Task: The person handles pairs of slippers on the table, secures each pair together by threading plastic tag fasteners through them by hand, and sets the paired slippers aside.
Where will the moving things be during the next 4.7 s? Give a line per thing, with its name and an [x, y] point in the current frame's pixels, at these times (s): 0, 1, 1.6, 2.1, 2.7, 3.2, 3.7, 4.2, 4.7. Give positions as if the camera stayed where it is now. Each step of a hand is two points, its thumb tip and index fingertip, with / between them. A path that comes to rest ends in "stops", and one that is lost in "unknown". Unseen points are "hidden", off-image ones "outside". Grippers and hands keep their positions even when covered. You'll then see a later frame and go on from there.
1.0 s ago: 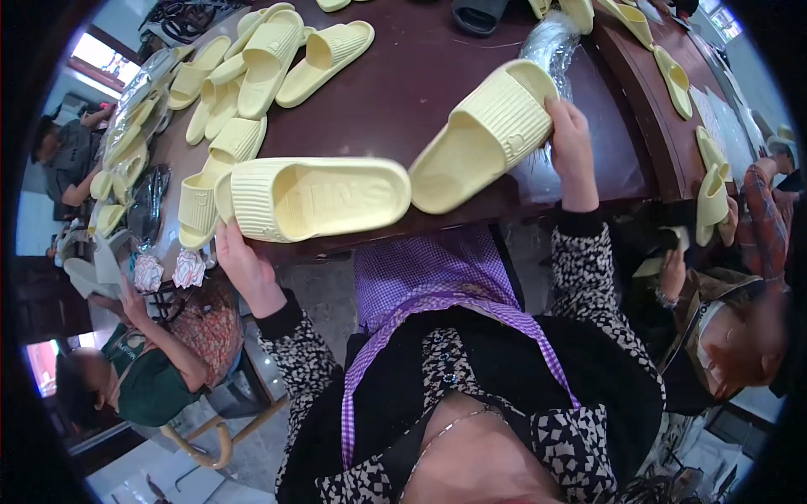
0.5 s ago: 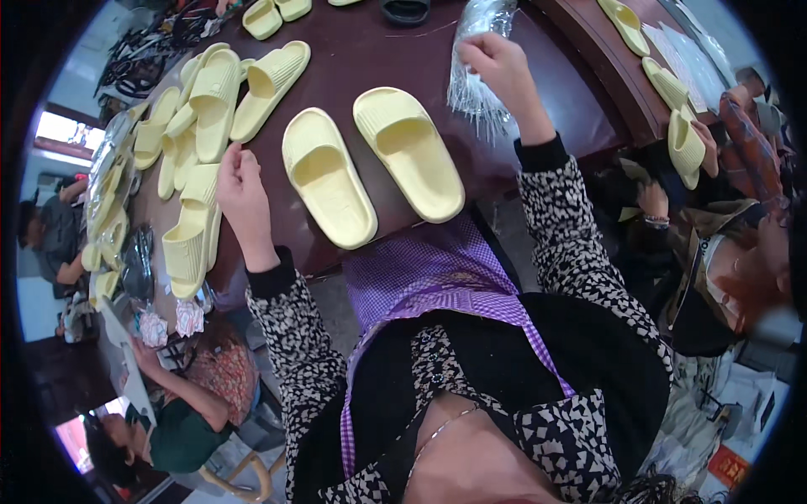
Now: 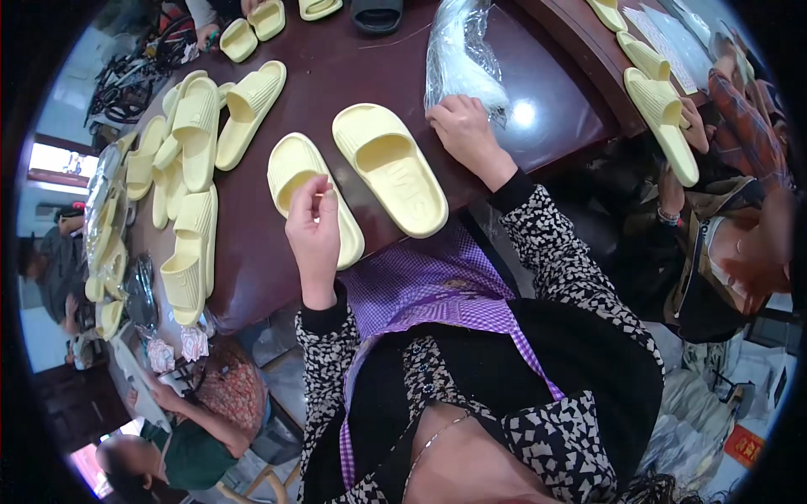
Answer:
thin clear plastic tag fastener: hidden [433, 159] [382, 178] [298, 263] [371, 202] [423, 242] [380, 188] [377, 100] [322, 92]
left hand: [329, 193]/[324, 180] [424, 153]/[427, 142] [336, 198]/[335, 192] [245, 282]/[245, 277] [368, 227]/[373, 222] [364, 267]/[358, 264] [358, 215]/[356, 213] [346, 193]/[344, 191] [335, 181]/[336, 172]
right hand: [436, 120]/[434, 117] [439, 184]/[443, 177] [458, 96]/[454, 68] [438, 85]/[439, 67] [379, 159]/[371, 156] [445, 122]/[439, 122] [404, 153]/[402, 147] [383, 93]/[400, 93] [339, 100]/[337, 97]

